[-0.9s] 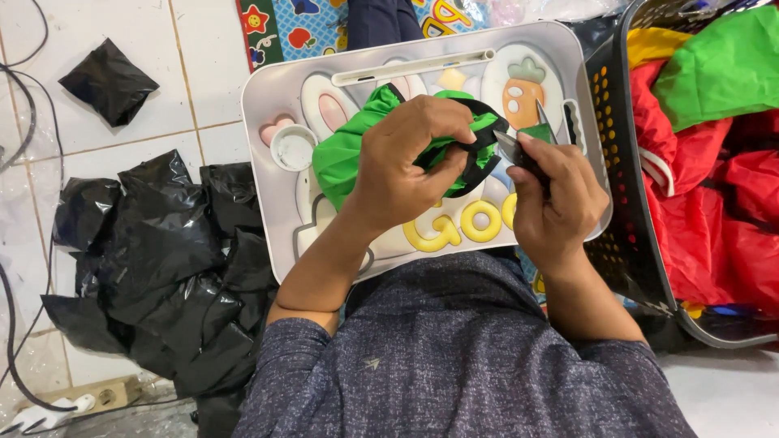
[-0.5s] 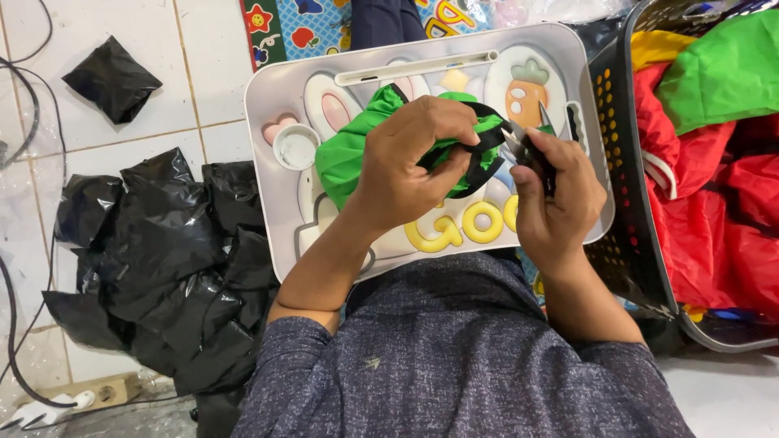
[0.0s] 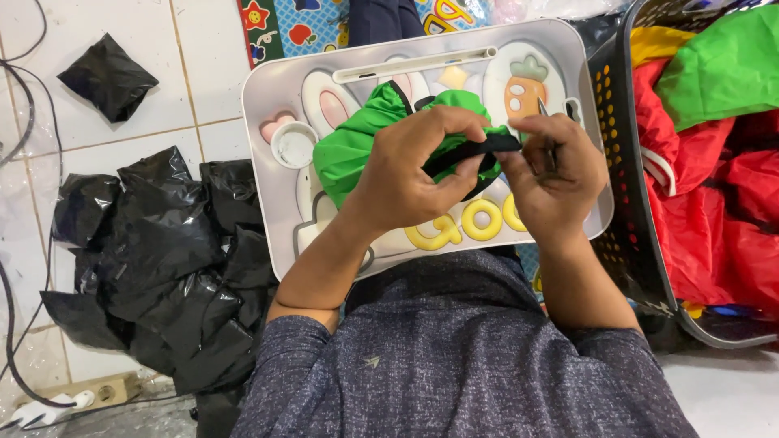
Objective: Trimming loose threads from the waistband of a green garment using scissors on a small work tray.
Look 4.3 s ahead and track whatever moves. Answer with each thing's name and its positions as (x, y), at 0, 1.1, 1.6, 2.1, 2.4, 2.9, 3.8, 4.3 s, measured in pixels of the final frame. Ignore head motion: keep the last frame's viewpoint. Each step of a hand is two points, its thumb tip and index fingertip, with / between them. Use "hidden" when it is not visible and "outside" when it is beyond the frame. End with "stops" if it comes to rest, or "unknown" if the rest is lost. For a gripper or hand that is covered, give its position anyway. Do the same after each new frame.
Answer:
green garment with black trim: (371, 137) (434, 167) (439, 180) (441, 182) (442, 184) (441, 184) (470, 133) (412, 155)
black thread snips: (549, 151) (549, 128) (514, 141) (535, 140) (524, 143) (552, 136) (571, 176) (526, 156)
left hand: (475, 151)/(483, 135) (450, 128)/(451, 128) (459, 142)/(460, 138) (462, 146)/(464, 141) (465, 147)/(465, 143) (461, 146)/(476, 139) (375, 136)/(381, 143) (435, 195)/(391, 211)
right hand: (494, 144)/(516, 127) (538, 141)/(559, 112) (503, 152)/(522, 122) (521, 151)/(539, 126) (516, 153)/(528, 132) (530, 152)/(562, 113) (552, 143)/(571, 158) (495, 132)/(513, 141)

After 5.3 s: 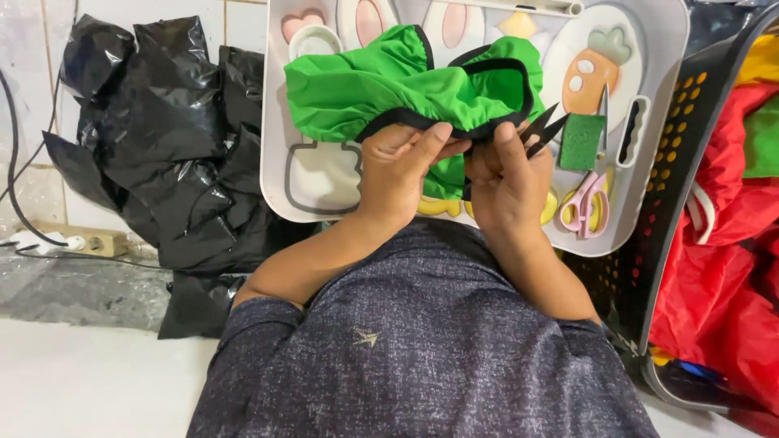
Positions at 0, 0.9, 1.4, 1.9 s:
green garment with black trim: (420, 94) (405, 72) (403, 58) (412, 50)
black thread snips: (537, 134) (550, 100) (549, 115) (537, 113)
left hand: (437, 134)/(438, 142) (355, 100)/(371, 111) (366, 81)/(383, 89) (391, 90)/(410, 92)
right hand: (506, 129)/(495, 149) (528, 92)/(526, 140) (539, 105)/(512, 128) (522, 109)/(504, 149)

